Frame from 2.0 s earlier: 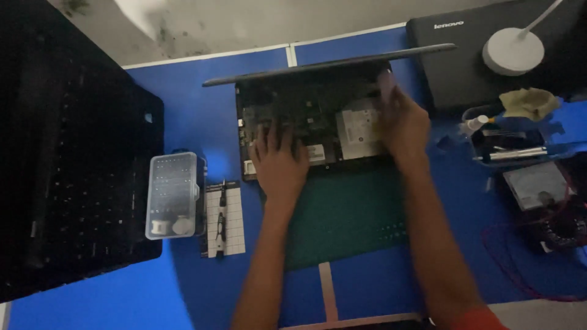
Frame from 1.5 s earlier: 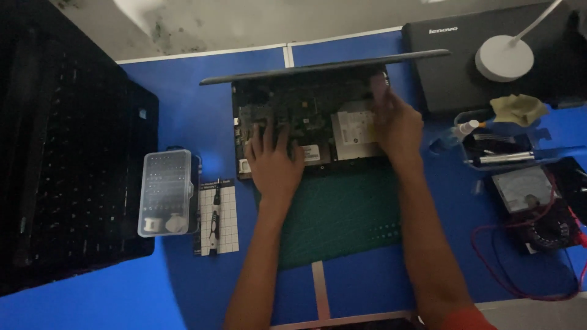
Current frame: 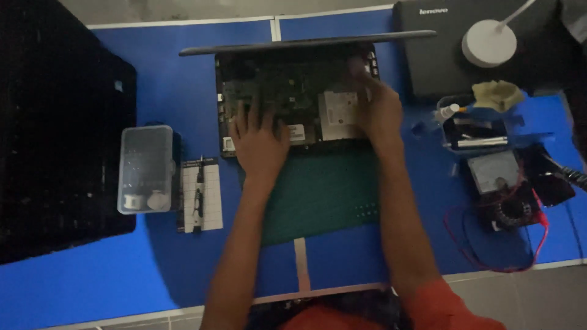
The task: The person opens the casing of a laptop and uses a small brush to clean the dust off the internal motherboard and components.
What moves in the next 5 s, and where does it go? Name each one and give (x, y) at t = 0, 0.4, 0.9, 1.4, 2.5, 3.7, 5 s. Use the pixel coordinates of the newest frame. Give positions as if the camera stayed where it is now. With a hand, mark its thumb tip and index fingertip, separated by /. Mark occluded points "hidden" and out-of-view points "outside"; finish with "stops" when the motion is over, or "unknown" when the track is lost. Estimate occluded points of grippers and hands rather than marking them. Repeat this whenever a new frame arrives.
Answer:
right hand: (359, 88)/(356, 74) (370, 94)/(372, 79) (359, 82)/(357, 77) (365, 77)/(366, 77) (367, 84)/(364, 82) (353, 82)/(353, 79) (356, 80)/(355, 77)

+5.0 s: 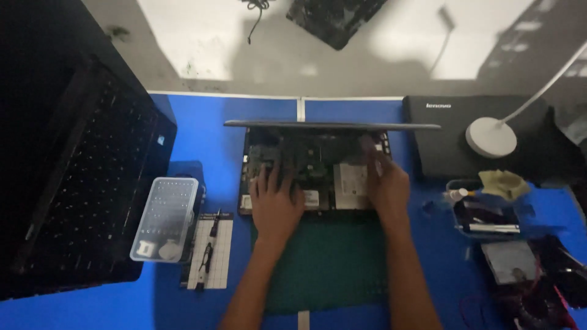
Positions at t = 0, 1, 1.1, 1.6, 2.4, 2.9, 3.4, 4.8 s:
small pink cleaning brush: (371, 150) (375, 147) (371, 148) (372, 149) (379, 148) (377, 152) (375, 150) (389, 151)
left hand: (298, 186)/(294, 172) (296, 186)/(291, 171) (296, 186)/(291, 170) (297, 185)/(292, 172) (296, 186)/(290, 170) (291, 182)/(270, 165) (293, 187)/(271, 168) (305, 186)/(297, 174)
right hand: (371, 155)/(370, 152) (373, 163)/(375, 153) (370, 164)/(374, 154) (370, 162)/(372, 154) (376, 158)/(378, 158) (373, 159)/(372, 155) (376, 158)/(376, 155) (383, 166)/(390, 160)

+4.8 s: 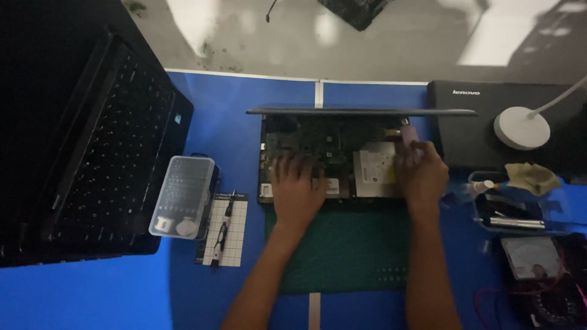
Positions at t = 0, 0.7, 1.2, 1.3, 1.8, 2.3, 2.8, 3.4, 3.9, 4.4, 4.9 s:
small pink cleaning brush: (410, 138) (411, 135) (410, 135) (402, 136) (394, 137) (391, 137) (384, 138) (387, 136) (379, 136) stops
right hand: (403, 155)/(410, 148) (405, 149)/(408, 146) (398, 156)/(408, 143) (397, 147)/(398, 145) (389, 152)/(389, 145) (390, 147)/(390, 140) (378, 154)/(383, 145) (379, 152)/(386, 136) (379, 160)/(382, 135) (379, 163)/(383, 152) (381, 158)/(388, 145)

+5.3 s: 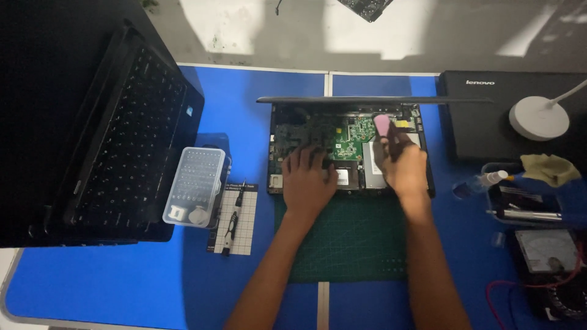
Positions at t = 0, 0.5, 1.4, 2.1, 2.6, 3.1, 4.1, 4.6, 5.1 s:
small pink cleaning brush: (383, 127) (391, 127) (377, 128) (367, 132) (370, 130) (374, 128) (374, 129) (368, 130) (390, 133)
left hand: (332, 166)/(323, 155) (331, 166)/(324, 153) (332, 165)/(325, 149) (304, 156)/(288, 143) (313, 157)/(288, 140) (314, 156)/(286, 141) (314, 157)/(287, 140) (315, 157)/(287, 141) (330, 158)/(317, 149)
right hand: (385, 156)/(389, 142) (386, 155)/(393, 137) (387, 156)/(391, 147) (375, 152)/(381, 153) (375, 153)/(383, 152) (376, 142)/(386, 150) (379, 151)/(381, 151) (377, 155)/(375, 149) (374, 132)/(382, 151)

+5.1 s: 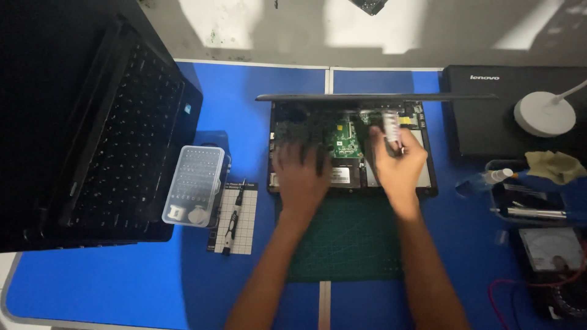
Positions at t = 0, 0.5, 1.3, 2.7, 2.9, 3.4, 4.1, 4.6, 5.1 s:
small pink cleaning brush: (392, 130) (419, 120) (426, 103) (391, 111) (396, 118) (406, 121) (395, 122) (404, 120) (417, 124)
left hand: (330, 156)/(317, 147) (351, 171)/(332, 145) (351, 172)/(333, 143) (350, 172)/(332, 144) (350, 172)/(332, 145) (350, 171)/(332, 145) (350, 171)/(332, 146) (350, 173)/(332, 146) (321, 158)/(294, 139)
right hand: (375, 130)/(383, 148) (386, 102)/(378, 117) (388, 85)/(386, 103) (372, 120)/(384, 126) (392, 126)/(411, 121) (409, 133)/(414, 129) (401, 134)/(401, 128) (410, 133)/(411, 128) (399, 147)/(416, 145)

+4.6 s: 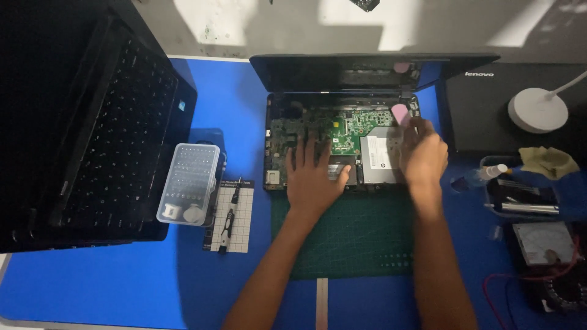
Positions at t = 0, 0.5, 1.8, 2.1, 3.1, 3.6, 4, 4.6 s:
small pink cleaning brush: (402, 116) (415, 120) (420, 132) (402, 129) (394, 128) (389, 129) (395, 129) (411, 118)
black laptop with exposed motherboard: (343, 129) (343, 130) (339, 142) stops
left hand: (348, 170)/(330, 143) (319, 154)/(291, 136) (320, 167)/(284, 146) (324, 171)/(307, 152) (348, 179)/(354, 172) (373, 198)/(355, 176) (372, 198)/(358, 167) (370, 189)/(359, 176)
right hand: (408, 130)/(408, 124) (397, 143)/(414, 142) (394, 149)/(416, 155) (402, 144)/(414, 133) (404, 151)/(405, 142) (391, 142)/(395, 132) (397, 142)/(401, 133) (410, 135)/(410, 134)

